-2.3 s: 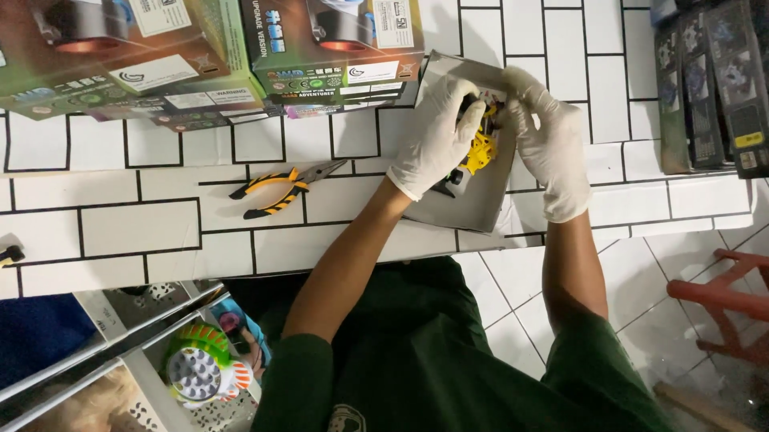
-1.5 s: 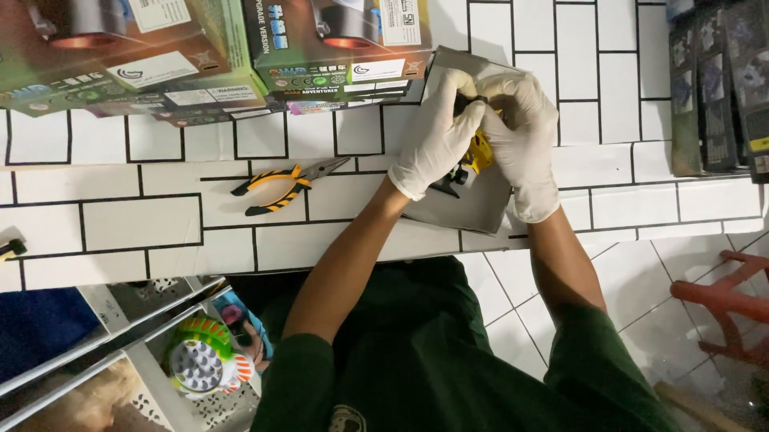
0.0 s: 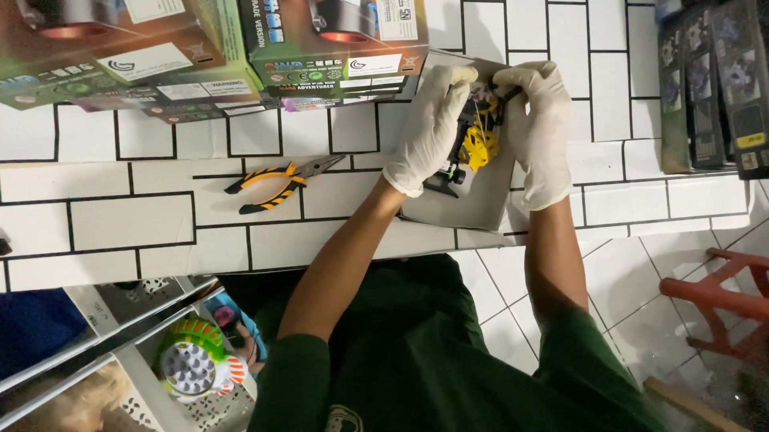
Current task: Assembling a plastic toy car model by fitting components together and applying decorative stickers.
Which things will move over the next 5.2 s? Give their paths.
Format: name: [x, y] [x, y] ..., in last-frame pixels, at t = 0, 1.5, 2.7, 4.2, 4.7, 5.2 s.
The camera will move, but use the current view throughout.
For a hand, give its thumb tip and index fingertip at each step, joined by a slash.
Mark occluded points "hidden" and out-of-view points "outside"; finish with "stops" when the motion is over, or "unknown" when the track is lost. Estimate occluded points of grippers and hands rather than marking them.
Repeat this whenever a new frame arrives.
black toy car chassis: [459, 142] [457, 148] [453, 143] [468, 133] [482, 108] [473, 102]
left hand: [464, 86]/[474, 81] [464, 106]/[476, 59] [474, 100]/[474, 94] [462, 87]/[458, 56] [479, 111]/[485, 68] [475, 109]/[472, 61]
right hand: [520, 102]/[499, 81] [471, 103]/[474, 80] [487, 98]/[488, 92] [483, 110]/[495, 101] [510, 68]/[512, 60] [478, 84]/[486, 57]

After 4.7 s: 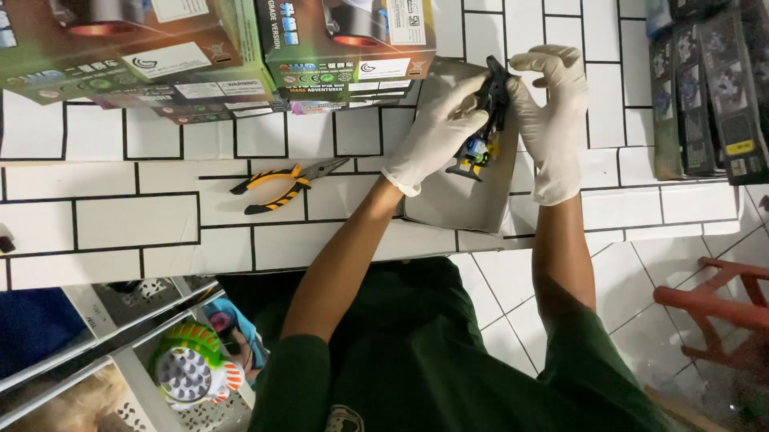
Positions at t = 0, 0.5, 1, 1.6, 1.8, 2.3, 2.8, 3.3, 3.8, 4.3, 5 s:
black toy car chassis: [485, 114] [477, 106] [488, 109] [488, 103] [482, 92] [492, 89] [487, 83] [504, 64] [496, 59] [511, 53] [519, 88]
left hand: [483, 117]/[488, 76] [478, 115]/[475, 69] [496, 128]/[485, 74] [483, 119]/[481, 74] [476, 109]/[472, 64] [476, 109]/[472, 78] [460, 92]/[459, 55] [477, 106]/[467, 72] [482, 104]/[478, 89] [475, 100]/[470, 86] [480, 111]/[487, 86]
right hand: [514, 76]/[516, 68] [482, 91]/[490, 65] [482, 102]/[488, 77] [503, 99]/[495, 83] [506, 100]/[489, 82] [493, 92]/[497, 90] [507, 84]/[511, 101] [496, 102]/[508, 96] [538, 79]/[512, 77] [512, 97]/[506, 97] [510, 112]/[502, 81]

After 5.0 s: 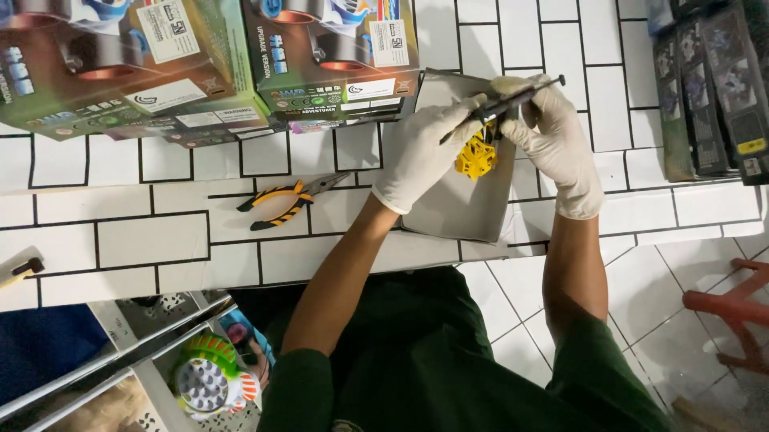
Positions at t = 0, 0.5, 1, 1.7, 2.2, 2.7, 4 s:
black toy car chassis: [502, 104] [477, 118] [440, 136] stops
small toy motor: hidden hidden [491, 138] [489, 154] [493, 164] [511, 183] [458, 201]
left hand: [477, 122]/[481, 98] [462, 141]/[450, 142] [473, 153]/[464, 145] [481, 159]/[475, 154] [489, 168]/[484, 160] [498, 183]/[495, 176] [467, 210]/[461, 191]
right hand: [504, 123]/[495, 92] [503, 124]/[505, 113] [488, 141]/[492, 128] [479, 155]/[491, 147] [489, 165]/[499, 159] [514, 173]/[511, 172] [466, 212]/[472, 222]

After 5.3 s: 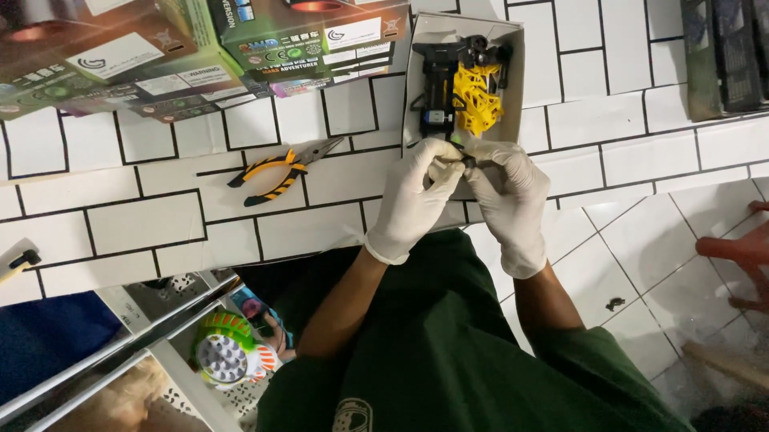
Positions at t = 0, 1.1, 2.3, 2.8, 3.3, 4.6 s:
black toy car chassis: [439, 89] [439, 89] [489, 98] [451, 93] [438, 97] [337, 209]
small toy motor: [467, 161] [496, 154] hidden hidden hidden [538, 130]
left hand: [460, 159]/[457, 156] [482, 156]/[477, 158] [473, 161]/[457, 99] [464, 113]/[457, 99] [473, 105]/[455, 92] [340, 192]/[332, 167]
right hand: [457, 163]/[466, 154] [507, 150]/[503, 146] [499, 143]/[507, 147] [491, 124]/[511, 92] [461, 128]/[493, 108] [517, 123]/[514, 123]

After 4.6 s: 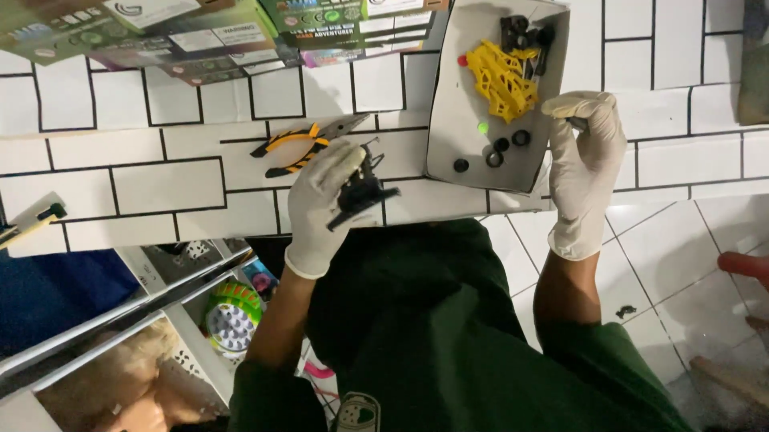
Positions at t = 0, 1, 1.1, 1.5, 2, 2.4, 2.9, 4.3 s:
black toy car chassis: [359, 190] [479, 92] stops
yellow and black pliers: [306, 142] [306, 142] [306, 142] [306, 142] [306, 142] [306, 142] [366, 136] [603, 98]
small toy motor: [577, 122] [576, 122] [567, 118] [548, 116] [563, 126] [550, 122] [545, 118] [504, 109]
left hand: [363, 172]/[358, 146] [401, 135]/[407, 124] [373, 162]/[373, 151] [356, 178]/[351, 183] [458, 125]/[461, 124] [362, 151]/[347, 121] [353, 164]/[371, 127] [500, 118]/[505, 93]
right hand: [554, 114]/[552, 114] [560, 118]/[558, 109] [552, 115]/[551, 107] [533, 118]/[537, 105] [547, 118]/[553, 114] [536, 120]/[543, 112] [527, 120]/[546, 106] [559, 139]/[558, 122]

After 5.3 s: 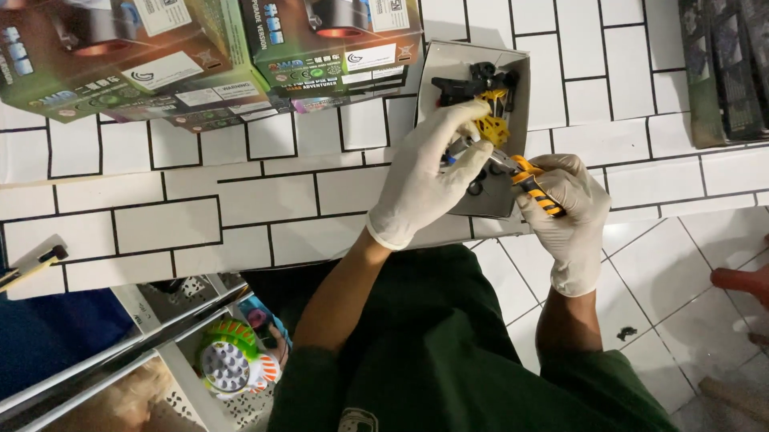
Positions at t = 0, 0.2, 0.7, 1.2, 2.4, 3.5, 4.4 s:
black toy car chassis: [453, 94] [453, 94] [453, 94] [453, 94] [453, 94] [482, 136] [446, 169]
yellow and black pliers: [519, 172] [521, 174] [574, 159] [483, 158] [309, 178] [300, 197] [300, 197]
small toy motor: [461, 146] hidden hidden hidden [494, 204] [521, 222] [492, 230]
grey cardboard parts box: [471, 130] [471, 130] [471, 130] [471, 130] [471, 131] [521, 119] hidden
left hand: [489, 144]/[484, 115] [491, 133]/[497, 140] [497, 156]/[493, 157] [468, 152]/[464, 130] [341, 170]/[329, 148] [425, 211]/[406, 150] [420, 187]/[416, 150]
right hand: [509, 188]/[527, 194] [507, 187]/[523, 196] [555, 173]/[560, 189] [468, 181]/[487, 178] [501, 64]/[514, 52] [613, 17]/[581, 22] unknown

